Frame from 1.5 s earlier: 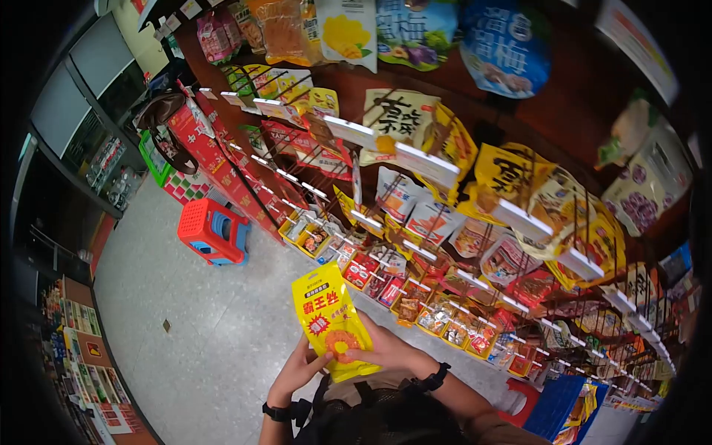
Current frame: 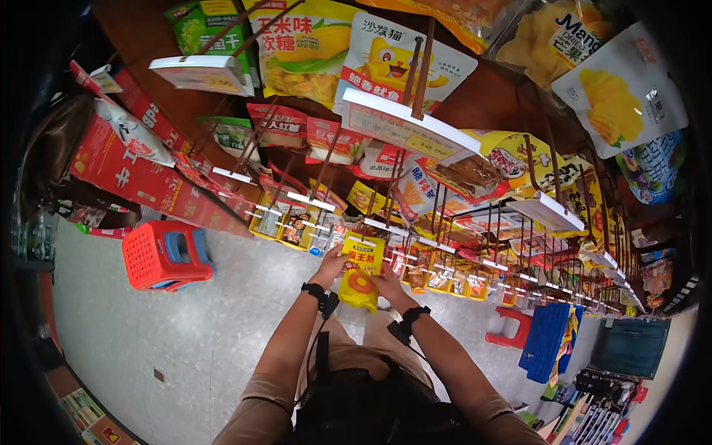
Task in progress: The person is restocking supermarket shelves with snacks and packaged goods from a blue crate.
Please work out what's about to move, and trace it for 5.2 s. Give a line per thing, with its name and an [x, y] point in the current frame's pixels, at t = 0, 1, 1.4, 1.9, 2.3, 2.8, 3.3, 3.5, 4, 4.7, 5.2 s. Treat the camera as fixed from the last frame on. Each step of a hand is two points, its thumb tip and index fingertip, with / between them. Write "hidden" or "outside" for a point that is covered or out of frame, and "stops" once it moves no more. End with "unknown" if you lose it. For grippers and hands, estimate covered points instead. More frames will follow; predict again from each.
small yellow snack packet with red lettering: [360, 271] [357, 259] [355, 261] [354, 251] hidden hidden hidden hidden hidden hidden hidden
left hand: [349, 256]/[350, 248] [349, 247]/[353, 242] [348, 246]/[350, 240] [348, 242]/[341, 233] [337, 254]/[330, 246] [362, 262]/[362, 264] [378, 298]/[375, 301] [443, 292]/[439, 293] [538, 301]/[534, 302] [578, 322]/[576, 323] [588, 349]/[586, 350]
right hand: [369, 275]/[373, 262] [373, 269]/[373, 268] [372, 268]/[372, 268] [377, 263]/[381, 257] [384, 281]/[386, 277] [432, 303]/[428, 301] [488, 366]/[487, 363] [493, 377]/[492, 375] [524, 366]/[522, 363] [567, 370]/[566, 369] [577, 365]/[576, 363]

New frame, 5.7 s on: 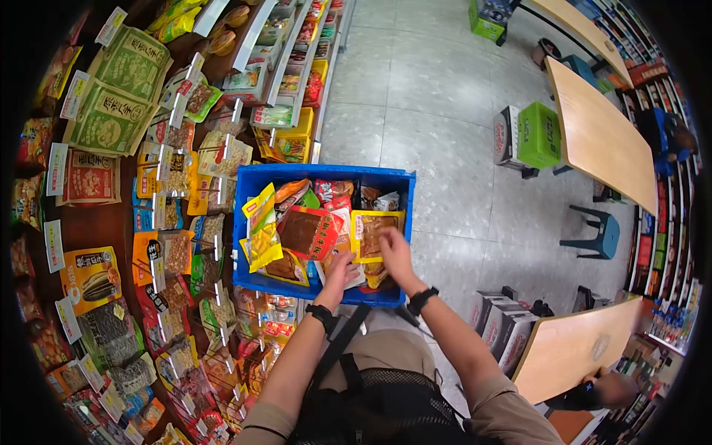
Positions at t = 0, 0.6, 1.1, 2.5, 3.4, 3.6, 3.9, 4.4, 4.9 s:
yellow-edged packet of brown snack: [376, 236] [375, 250] [390, 258] stops
white and blue Fustua biscuit pack: [386, 202] [374, 198] [345, 298] [461, 25] outside outside outside hidden hidden
left hand: [348, 255]/[351, 253] [362, 233]/[349, 220] [340, 332]/[317, 321] [464, 8]/[441, 16] outside outside outside unknown
right hand: [381, 239]/[380, 235] [366, 217]/[363, 211] [364, 319]/[359, 305] outside outside outside outside unknown

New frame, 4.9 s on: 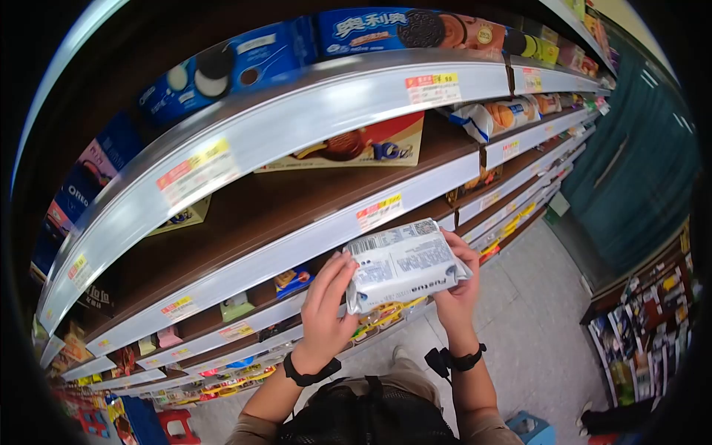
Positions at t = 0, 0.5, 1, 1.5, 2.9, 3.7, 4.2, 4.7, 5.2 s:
white and blue Fustua biscuit pack: [403, 265] [401, 233] [386, 238] [371, 244] stops
red and black snack bag: [136, 440] [136, 440] [136, 440] [136, 440] [136, 440] [136, 440] [123, 439] [105, 418] [120, 444]
left hand: [349, 297]/[350, 263] [383, 236]/[367, 233] [333, 352]/[327, 341] outside outside outside [119, 442]/[121, 442] [101, 425]/[102, 421] outside/[112, 442]
right hand: [427, 274]/[447, 252] [437, 225]/[443, 197] [386, 326]/[387, 316] [251, 432]/[248, 434] [111, 434]/[111, 436] [118, 435]/[118, 433] [113, 432]/[114, 430] [94, 416]/[97, 416] [111, 441]/[113, 440]

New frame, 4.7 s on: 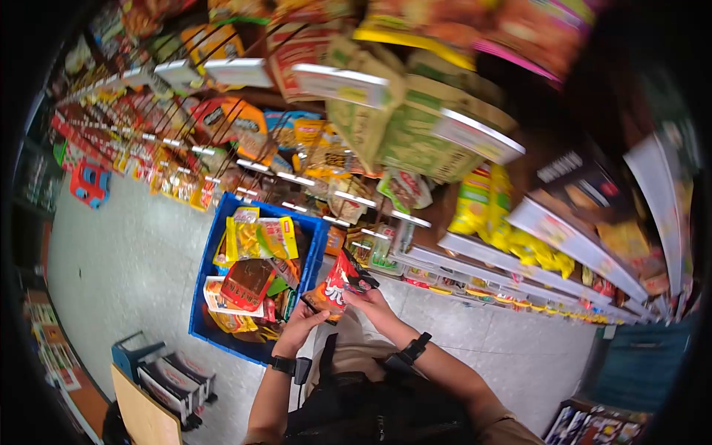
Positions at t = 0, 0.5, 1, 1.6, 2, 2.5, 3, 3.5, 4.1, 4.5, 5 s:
red and black snack bag: [337, 287] [417, 374] [433, 371] [527, 380] [564, 385] [582, 381] [599, 365] [612, 351] [630, 312] hidden hidden
left hand: [327, 314]/[323, 295] [430, 399]/[427, 384] [448, 395]/[448, 386] [534, 409]/[533, 398] [566, 409]/[565, 401] [586, 397]/[582, 394] [604, 373]/[601, 372] [616, 364]/[613, 365] [633, 327]/[631, 324] [623, 320]/[622, 317] [589, 348]/[588, 347]
right hand: [345, 295]/[340, 287] [442, 383]/[431, 373] [458, 412]/[453, 397] [538, 410]/[536, 405] [569, 411]/[566, 407] [587, 402]/[585, 400] [606, 379]/[603, 380] [619, 367]/[618, 364] [633, 330]/[633, 326] [619, 336]/[618, 334] [612, 350]/[612, 347]

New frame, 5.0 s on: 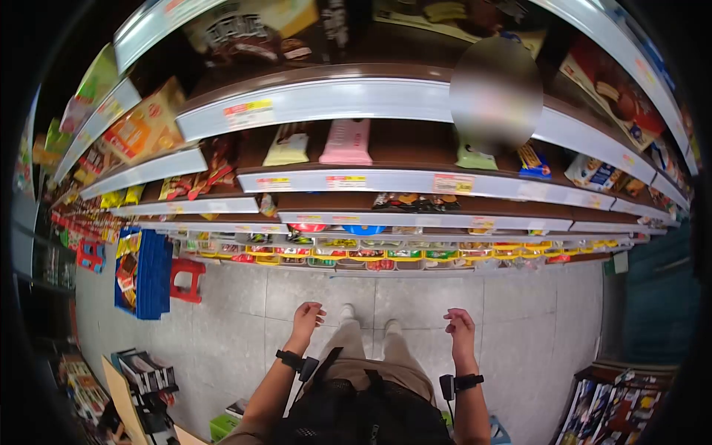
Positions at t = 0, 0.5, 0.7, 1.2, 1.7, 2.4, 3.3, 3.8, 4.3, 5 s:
yellow corn candy bag: [129, 243] [129, 243] [129, 243] [129, 243] [129, 243] [129, 243] [113, 251] [106, 275] [95, 311] [85, 308]
left hand: [317, 307]/[321, 306] [234, 339]/[239, 337] [198, 348]/[203, 346] [175, 344]/[177, 341] [126, 304]/[128, 303] [110, 262]/[112, 264] [98, 267]/[103, 260] [90, 289]/[93, 279] [81, 322]/[84, 317] [74, 306]/[75, 306]
right hand: [454, 318]/[450, 312] [304, 314]/[298, 317] [245, 305]/[241, 308] [178, 303]/[175, 306] [120, 261]/[121, 264] [118, 253]/[120, 251] [96, 246]/[97, 241] [86, 279]/[90, 271] [81, 307]/[82, 304] [73, 305]/[75, 303]

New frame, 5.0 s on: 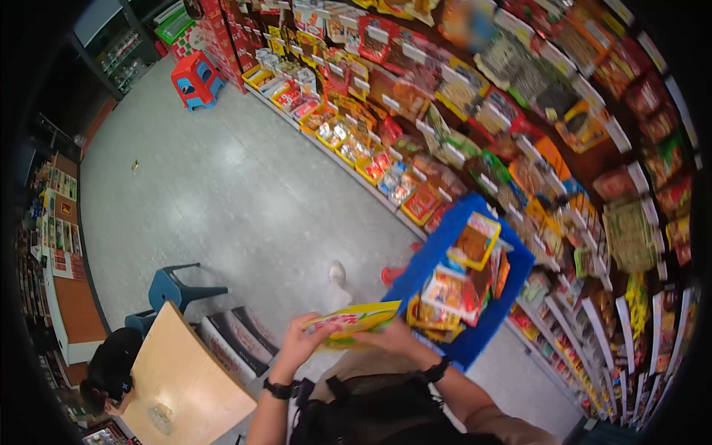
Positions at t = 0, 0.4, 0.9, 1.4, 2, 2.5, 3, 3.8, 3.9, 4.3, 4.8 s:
yellow corn candy bag: [354, 324] [244, 198] [218, 94] [225, 40] outside outside outside outside stops
left hand: [333, 324]/[332, 321] [236, 179]/[234, 173] [195, 73]/[198, 73] [206, 21]/[209, 24] outside outside outside outside outside outside outside
right hand: [355, 330]/[353, 318] [248, 168]/[253, 165] [204, 68]/[208, 69] [214, 23]/[219, 21] outside outside outside outside outside outside outside

